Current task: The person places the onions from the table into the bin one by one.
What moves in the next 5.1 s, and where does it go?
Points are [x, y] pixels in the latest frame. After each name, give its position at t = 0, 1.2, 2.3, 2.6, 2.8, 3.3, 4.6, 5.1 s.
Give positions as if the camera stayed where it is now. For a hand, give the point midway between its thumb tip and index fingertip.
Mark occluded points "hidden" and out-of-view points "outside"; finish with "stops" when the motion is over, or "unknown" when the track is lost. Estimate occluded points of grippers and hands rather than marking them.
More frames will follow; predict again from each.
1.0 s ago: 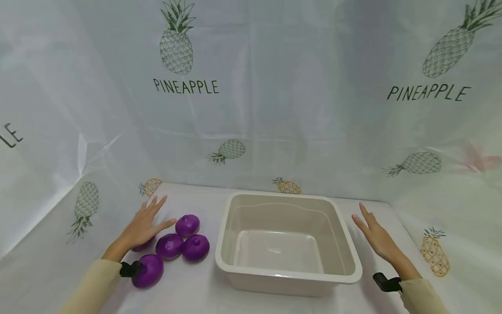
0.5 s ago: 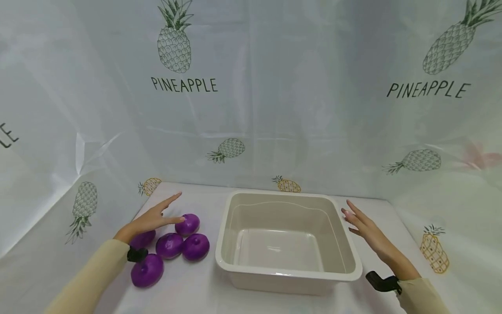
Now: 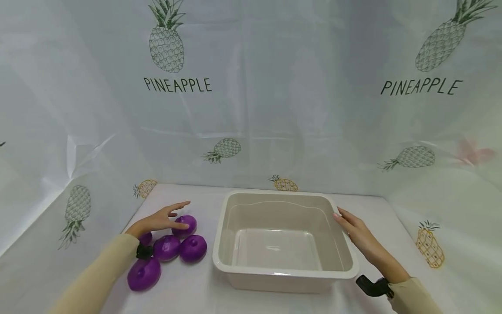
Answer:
purple onion: [184, 227] [185, 219] [208, 190] [226, 188] [241, 189] [280, 202] [314, 255] [315, 262]
left hand: [186, 216] [187, 219] [211, 190] [229, 188] [245, 190] [286, 204] [322, 261] [321, 274]

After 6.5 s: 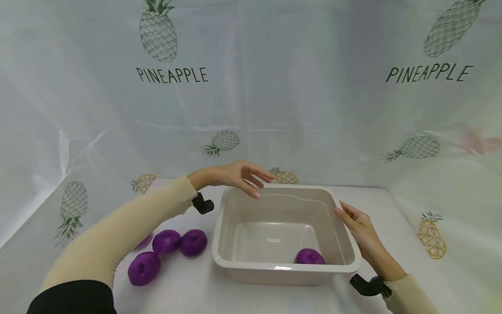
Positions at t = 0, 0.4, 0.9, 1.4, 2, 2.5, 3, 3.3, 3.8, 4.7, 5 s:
purple onion: [193, 242] [193, 242] [193, 242] [193, 242] [192, 242] [193, 229] [195, 209] [205, 200] [232, 200] [274, 228] [280, 240]
left hand: [268, 189] [223, 184] [197, 216] [195, 238] [196, 246] [197, 232] [197, 211] [208, 201] [236, 202] [280, 231] [287, 246]

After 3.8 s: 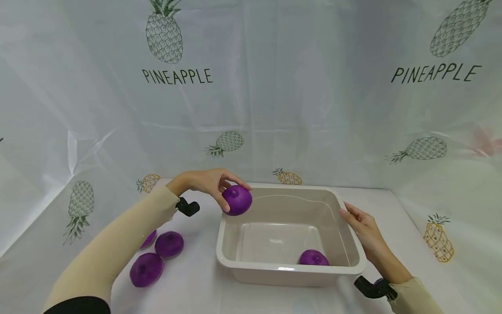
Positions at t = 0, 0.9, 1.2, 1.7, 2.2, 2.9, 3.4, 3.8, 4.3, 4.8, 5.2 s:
purple onion: [236, 200] [277, 228] [284, 240] [286, 254] [287, 259] stops
left hand: [240, 202] [283, 232] [290, 247] [289, 266] [289, 272] [289, 253] [263, 203] [220, 179] [159, 192] [137, 216] [139, 229]

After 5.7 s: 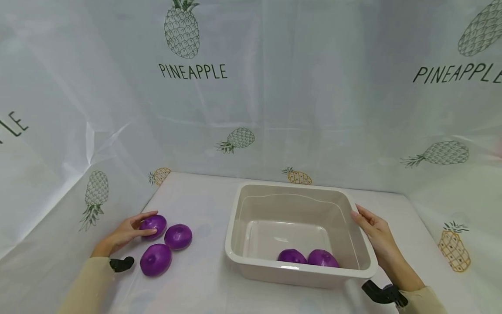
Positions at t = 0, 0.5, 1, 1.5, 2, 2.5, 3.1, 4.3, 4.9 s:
purple onion: [153, 227] [153, 225] [165, 206] [188, 190] [210, 186] [243, 188] [269, 212] [265, 249] [262, 253]
left hand: [152, 224] [152, 222] [164, 204] [189, 190] [213, 186] [248, 191] [274, 219] [269, 262] [265, 265]

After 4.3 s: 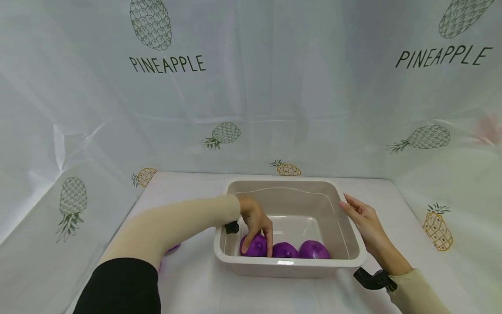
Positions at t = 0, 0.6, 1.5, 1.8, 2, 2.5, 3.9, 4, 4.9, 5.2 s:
purple onion: [173, 247] [173, 247] [173, 247] [173, 247] [173, 247] [173, 247] [173, 247] [157, 240] [158, 236] [156, 228]
left hand: [259, 260] [255, 263] [259, 247] [263, 227] [264, 204] [224, 177] [167, 235] [167, 236] [166, 234] [166, 226]

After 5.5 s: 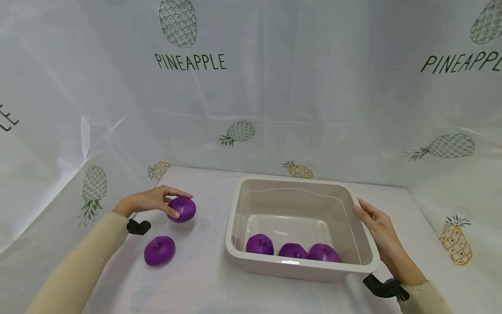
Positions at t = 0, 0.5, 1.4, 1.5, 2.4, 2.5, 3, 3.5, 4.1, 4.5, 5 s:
purple onion: [181, 209] [201, 190] [264, 181] [273, 183] [319, 198] [320, 200] [329, 219] [329, 229] [325, 232] stops
left hand: [183, 208] [202, 189] [268, 181] [278, 182] [326, 198] [327, 200] [338, 220] [338, 231] [334, 233] [330, 227] [327, 206]

